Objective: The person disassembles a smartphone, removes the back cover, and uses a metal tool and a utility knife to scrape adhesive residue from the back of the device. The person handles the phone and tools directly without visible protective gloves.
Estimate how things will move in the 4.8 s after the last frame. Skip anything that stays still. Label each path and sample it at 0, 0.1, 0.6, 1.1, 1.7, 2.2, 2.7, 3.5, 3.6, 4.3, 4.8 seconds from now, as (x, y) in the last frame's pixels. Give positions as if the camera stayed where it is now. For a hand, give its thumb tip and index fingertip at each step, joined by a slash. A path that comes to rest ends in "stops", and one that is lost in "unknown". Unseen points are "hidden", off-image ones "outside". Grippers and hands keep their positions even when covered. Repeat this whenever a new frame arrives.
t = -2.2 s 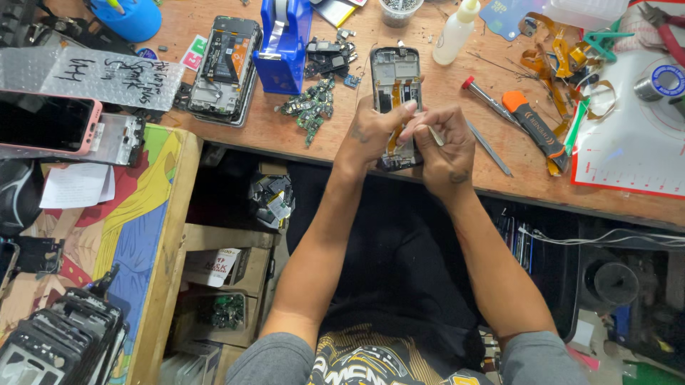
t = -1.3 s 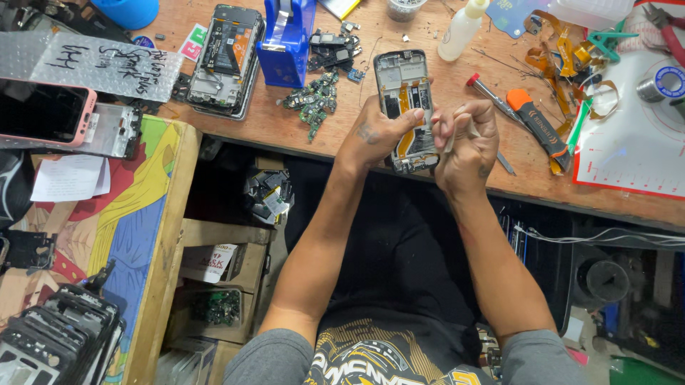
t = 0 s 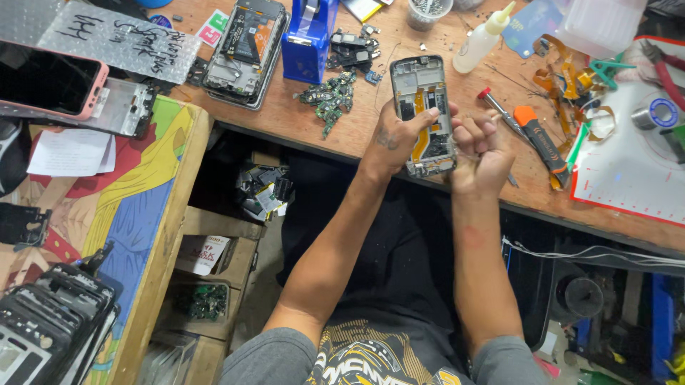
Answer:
orange flex ribbon cable: (422, 133) (422, 137) (424, 139) (418, 133) (420, 133) (417, 132) (414, 137) (465, 156) (472, 146) (418, 70) (493, 71)
small silver phone part: hidden hidden (478, 120) (490, 300) hidden hidden hidden hidden hidden hidden hidden
left hand: (434, 113)/(445, 102) (437, 114)/(449, 103) (442, 121)/(454, 111) (399, 87)/(452, 89) (404, 86)/(456, 92) (400, 85)/(435, 86) (401, 78)/(436, 77) (396, 76)/(440, 87) (397, 75)/(440, 91) (388, 76)/(434, 87) (391, 78)/(436, 90)
right hand: (500, 112)/(493, 119) (489, 114)/(488, 109) (504, 131)/(489, 141) (513, 305)/(490, 288) (499, 272)/(505, 263) (429, 109)/(436, 88) (441, 124)/(446, 120) (491, 138)/(506, 145) (496, 125)/(517, 128) (441, 54)/(454, 54) (531, 61)/(545, 66)

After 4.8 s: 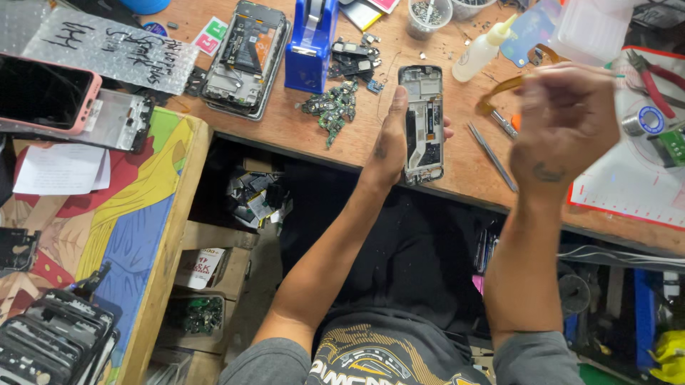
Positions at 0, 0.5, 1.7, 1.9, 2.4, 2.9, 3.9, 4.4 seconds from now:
smartphone chassis frame: (423, 123) (425, 124) (432, 116) (431, 117) (430, 119) (436, 117) (446, 122) (445, 125)
left hand: (396, 92)/(438, 103) (391, 91)/(442, 100) (387, 94)/(435, 98) (390, 93)/(440, 101) (395, 93)/(434, 94) (414, 95)/(439, 100) (440, 112)/(446, 99) (447, 124)/(435, 108)
right hand: (536, 81)/(551, 86) (549, 132)/(566, 115) (424, 179)/(464, 138) (416, 173)/(455, 129) (418, 170)/(443, 136) (422, 173)/(444, 140) (424, 186)/(451, 142) (437, 193)/(455, 144)

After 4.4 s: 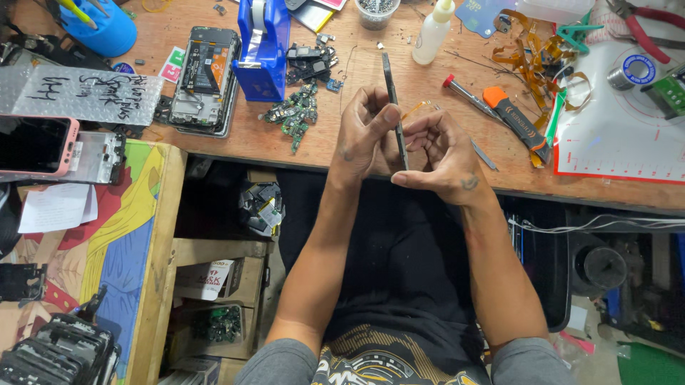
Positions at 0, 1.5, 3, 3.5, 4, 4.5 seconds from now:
smartphone chassis frame: (396, 111) (384, 123) (380, 126) (379, 124) (438, 93) (417, 97)
phone display panel: hidden (359, 91) (360, 96) (364, 97) (409, 114) (404, 108)
left hand: (392, 111)/(388, 94) (372, 101)/(381, 91) (370, 108)/(378, 97) (375, 112)/(376, 105) (436, 144)/(404, 87) (418, 94)/(400, 77)
right hand: (398, 181)/(412, 128) (472, 178)/(505, 158) (518, 223)/(563, 198) (481, 186)/(526, 135) (444, 137)/(422, 54) (423, 148)/(406, 58)

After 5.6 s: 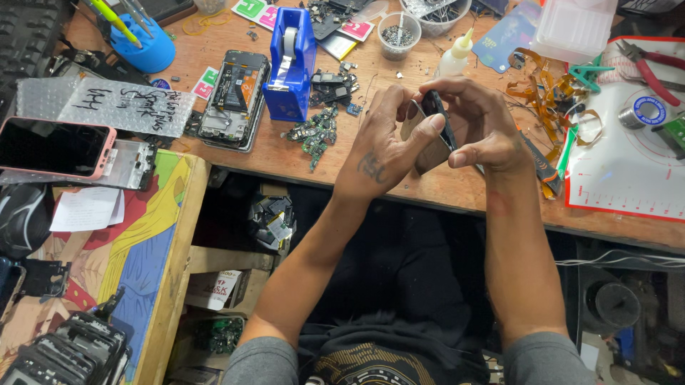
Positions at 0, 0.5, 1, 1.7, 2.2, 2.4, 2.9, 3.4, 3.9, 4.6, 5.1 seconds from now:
smartphone chassis frame: (442, 123) (440, 115) (452, 113) (445, 121) (453, 129) (455, 126) (487, 144) (425, 148) (428, 141) stops
phone display panel: (425, 139) (424, 139) (420, 134) (407, 140) (380, 155) (376, 157) (338, 160) (317, 180) (406, 230) hidden hidden
left hand: (440, 121)/(421, 105) (433, 115)/(416, 96) (410, 110)/(414, 102) (431, 166)/(399, 115) (402, 169)/(381, 124) (395, 173)/(375, 125) (349, 169)/(323, 131) (327, 178)/(299, 144) (420, 239)/(422, 217) (405, 146)/(414, 127) (435, 156)/(432, 136)
right hand: (452, 167)/(428, 89) (453, 154)/(425, 82) (479, 124)/(445, 66) (467, 136)/(444, 79) (486, 139)/(456, 82) (495, 130)/(462, 77) (532, 170)/(530, 108) (414, 195)/(471, 150) (433, 251)/(429, 233) (554, 381)/(549, 369) (515, 348)/(517, 347)

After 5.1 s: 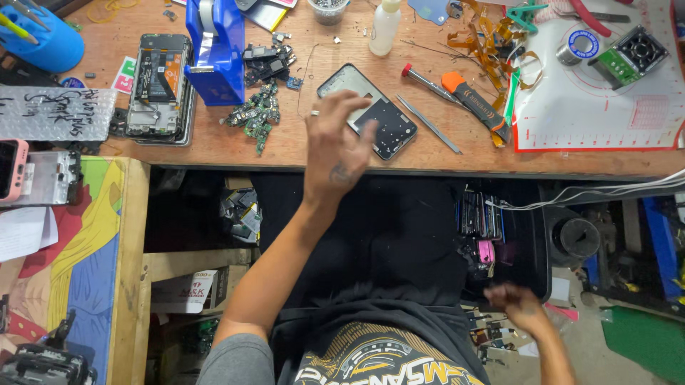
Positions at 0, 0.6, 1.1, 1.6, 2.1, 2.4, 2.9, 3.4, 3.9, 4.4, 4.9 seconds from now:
smartphone chassis frame: (369, 110) (354, 113) (351, 111) stops
slim metal scraping tool: (429, 124) (418, 114) (415, 128) (423, 136) (416, 169) (415, 168) (411, 170) (412, 171) (412, 169) (415, 174) (420, 160)
left hand: (374, 125)/(368, 104) (374, 163)/(371, 141) (376, 158)/(366, 136) (373, 143)/(367, 121) (372, 143)/(363, 109) (372, 145)/(364, 110) (371, 139)/(364, 109) (370, 143)/(348, 100) stops
right hand: (484, 298)/(486, 296) (415, 118)/(427, 108) (398, 94)/(403, 85) (409, 123)/(401, 117) (406, 146)/(405, 142) (409, 152)/(407, 150) (406, 155)/(408, 151) (405, 155)/(407, 154) (404, 151)/(406, 150) (407, 156)/(408, 153) (408, 141)/(408, 139)

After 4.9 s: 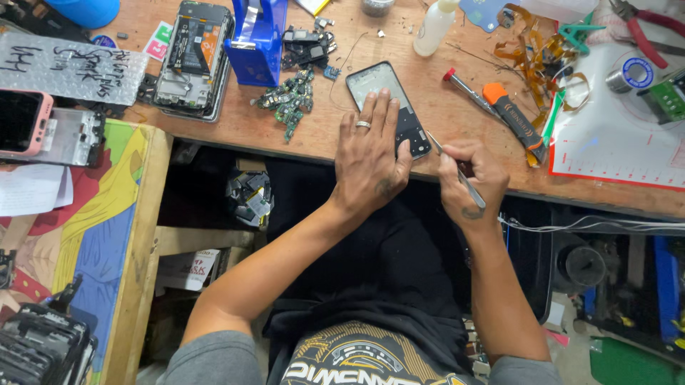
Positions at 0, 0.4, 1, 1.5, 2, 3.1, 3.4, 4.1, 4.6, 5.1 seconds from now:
slim metal scraping tool: (457, 171) (453, 179) (448, 169) (449, 177) (452, 181) (448, 185) (447, 186) (434, 150) (446, 170) (441, 161)
right hand: (447, 149)/(448, 147) (446, 160)/(448, 158) (438, 150)/(441, 146) (440, 158)/(443, 156) (442, 165)/(446, 161) (437, 170)/(441, 166) (437, 170)/(441, 166) (422, 140)/(424, 132) (435, 157)/(440, 153) (430, 147)/(434, 144)

